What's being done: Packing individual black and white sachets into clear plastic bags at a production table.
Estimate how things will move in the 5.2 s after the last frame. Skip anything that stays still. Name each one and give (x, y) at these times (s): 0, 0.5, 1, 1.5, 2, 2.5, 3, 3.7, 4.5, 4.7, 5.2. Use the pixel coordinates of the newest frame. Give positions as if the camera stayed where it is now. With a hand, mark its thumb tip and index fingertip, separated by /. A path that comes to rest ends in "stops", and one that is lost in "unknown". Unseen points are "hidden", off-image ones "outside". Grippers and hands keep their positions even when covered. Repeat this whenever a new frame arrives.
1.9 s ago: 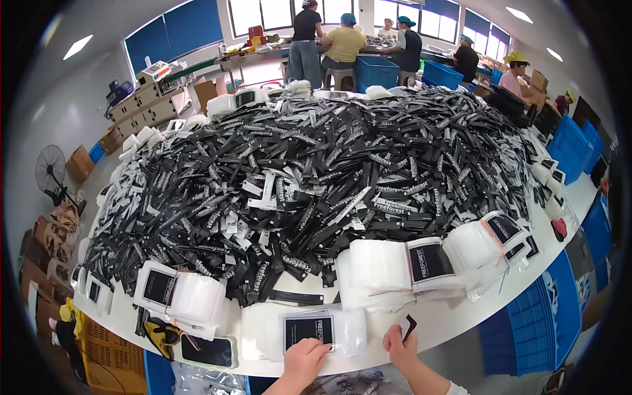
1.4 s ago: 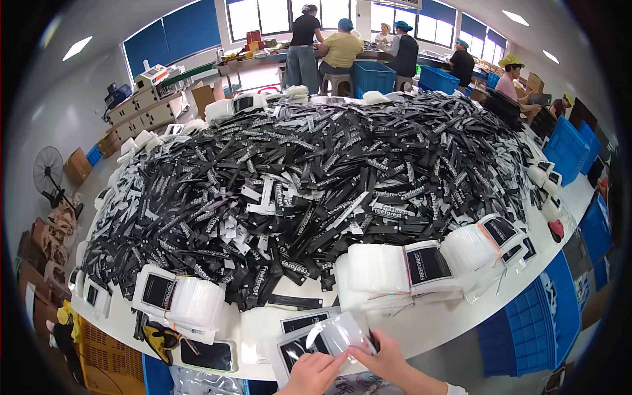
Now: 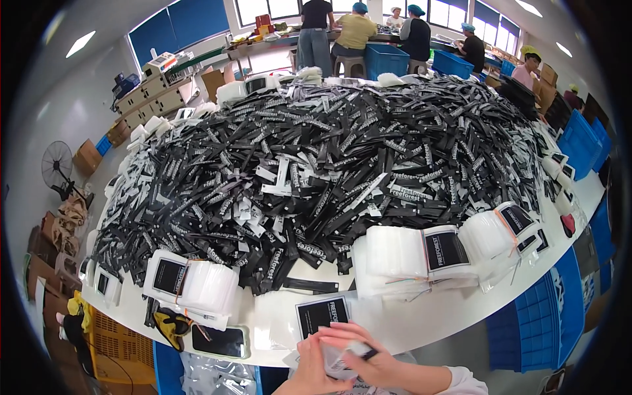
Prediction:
clear plastic bag with black label: (326, 361) (324, 355) (338, 371) (241, 386) hidden hidden hidden hidden hidden hidden hidden
black and white sachet: (364, 193) (364, 193) (364, 193) (364, 193) (366, 190) (436, 278) (428, 304) (367, 349) (368, 349) (399, 325) (373, 345)
clear plastic bag with black label: (322, 317) (322, 317) (322, 317) (322, 317) (322, 317) (322, 317) (334, 324) (333, 344) (339, 352) (328, 332) (313, 335)
left hand: (354, 380)/(313, 330) (348, 371)/(329, 328) (334, 365)/(335, 358) (223, 385)/(225, 379) (273, 377)/(270, 360) (339, 350)/(338, 330) (334, 345)/(337, 338) (359, 368)/(334, 327) (343, 371)/(348, 341) (347, 361)/(331, 320) (358, 367)/(330, 324)
right hand: (342, 359)/(325, 339) (353, 364)/(349, 359) (347, 360)/(346, 351) (357, 253)/(343, 246) (374, 200)/(370, 194) (450, 266)/(446, 264) (414, 306)/(412, 314) (345, 352)/(348, 343) (347, 360)/(353, 348) (414, 326)/(396, 328) (364, 342)/(348, 347)

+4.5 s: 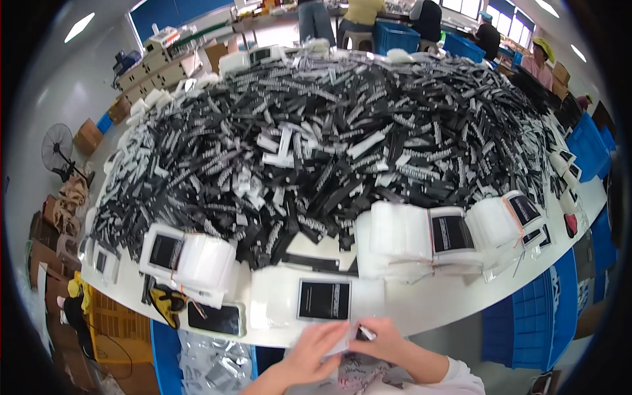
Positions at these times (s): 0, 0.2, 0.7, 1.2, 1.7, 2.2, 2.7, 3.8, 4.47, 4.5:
black and white sachet: (365, 334) (400, 312) (370, 331) (353, 325) hidden hidden hidden hidden hidden hidden
clear plastic bag with black label: (336, 344) (328, 324) (326, 332) (326, 337) (326, 333) (330, 337) (268, 362) hidden hidden hidden
black and white sachet: hidden hidden hidden hidden hidden hidden hidden (267, 145) (416, 302) (415, 300)
left hand: (339, 355)/(344, 324) (343, 345)/(328, 301) (354, 351)/(327, 306) (357, 357)/(328, 308) (352, 357)/(334, 308) (334, 344)/(325, 313) (255, 372)/(254, 351) (287, 362)/(290, 340) (317, 324)/(321, 312) (315, 323)/(318, 312)
right hand: (343, 344)/(350, 331) (416, 313)/(395, 314) (362, 327)/(345, 331) (352, 332)/(351, 291) (352, 352)/(351, 341) (349, 327)/(350, 315) (299, 342)/(294, 335) (267, 155)/(270, 145) (399, 300)/(399, 304) (399, 297)/(399, 302)

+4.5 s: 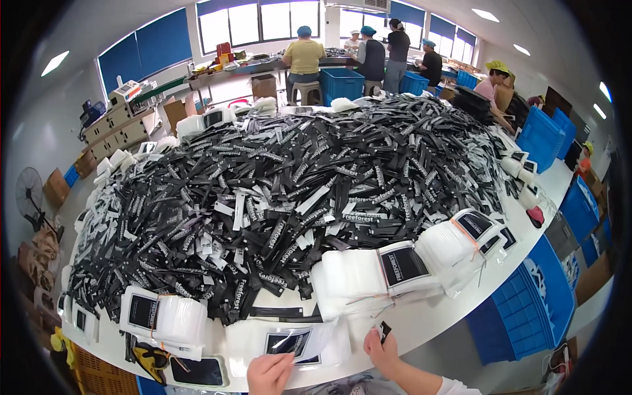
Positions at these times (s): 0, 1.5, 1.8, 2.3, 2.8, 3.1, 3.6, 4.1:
black and white sachet: (383, 331) (381, 345) (346, 368) (355, 361) (363, 346) (361, 359) (332, 360) hidden
clear plastic bag with black label: (298, 343) (299, 377) (304, 378) (295, 366) (305, 373) (303, 370) stops
left hand: (291, 366)/(291, 356) (318, 391)/(295, 352) (336, 391)/(316, 351) (334, 374)/(308, 339) (339, 389)/(308, 342) (339, 384)/(305, 337) (337, 385)/(297, 338) (318, 378)/(281, 333)
right hand: (367, 332)/(369, 336) (370, 348)/(360, 358) (319, 370)/(297, 364) (336, 350)/(318, 355) (361, 330)/(341, 334) (340, 357)/(318, 352) (322, 364)/(320, 331) (331, 379)/(331, 374)

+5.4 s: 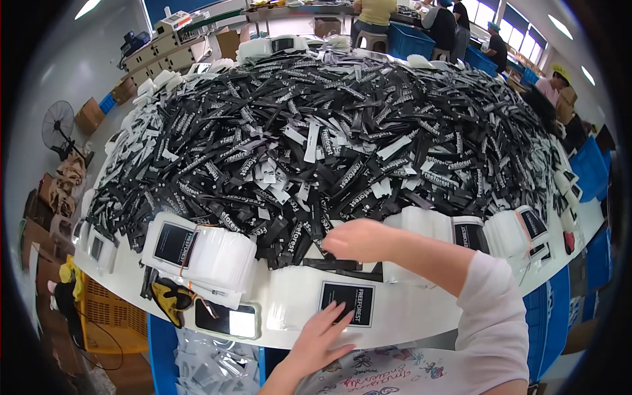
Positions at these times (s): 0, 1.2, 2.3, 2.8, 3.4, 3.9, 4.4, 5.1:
black and white sachet: hidden (427, 308) (375, 337) (405, 336) hidden hidden hidden hidden
clear plastic bag with black label: (346, 304) (348, 298) (354, 345) (355, 340) (343, 336) (361, 346) (243, 367) hidden
left hand: (351, 340)/(352, 313) (345, 329)/(357, 317) (362, 353)/(362, 313) (378, 349)/(359, 302) (378, 356)/(371, 307) (356, 339)/(358, 329) (234, 373)/(234, 362) (355, 332)/(357, 306)
right hand: (341, 250)/(330, 244) (417, 302)/(417, 308) (359, 348)/(361, 334) (391, 335)/(383, 330) (369, 352)/(370, 339) (375, 338)/(373, 331) (354, 252)/(347, 242) (415, 234)/(428, 228)

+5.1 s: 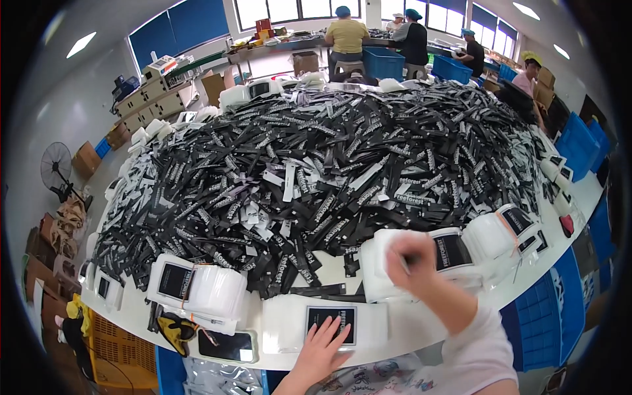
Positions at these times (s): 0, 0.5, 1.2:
black and white sachet: (410, 259) (427, 313) (367, 347)
clear plastic bag with black label: (330, 325) (337, 329) (327, 349)
left hand: (350, 351)/(348, 327) (339, 351)/(346, 339) (367, 366)/(359, 328)
right hand: (386, 255)/(397, 248) (413, 312)/(413, 320) (356, 358)/(359, 344)

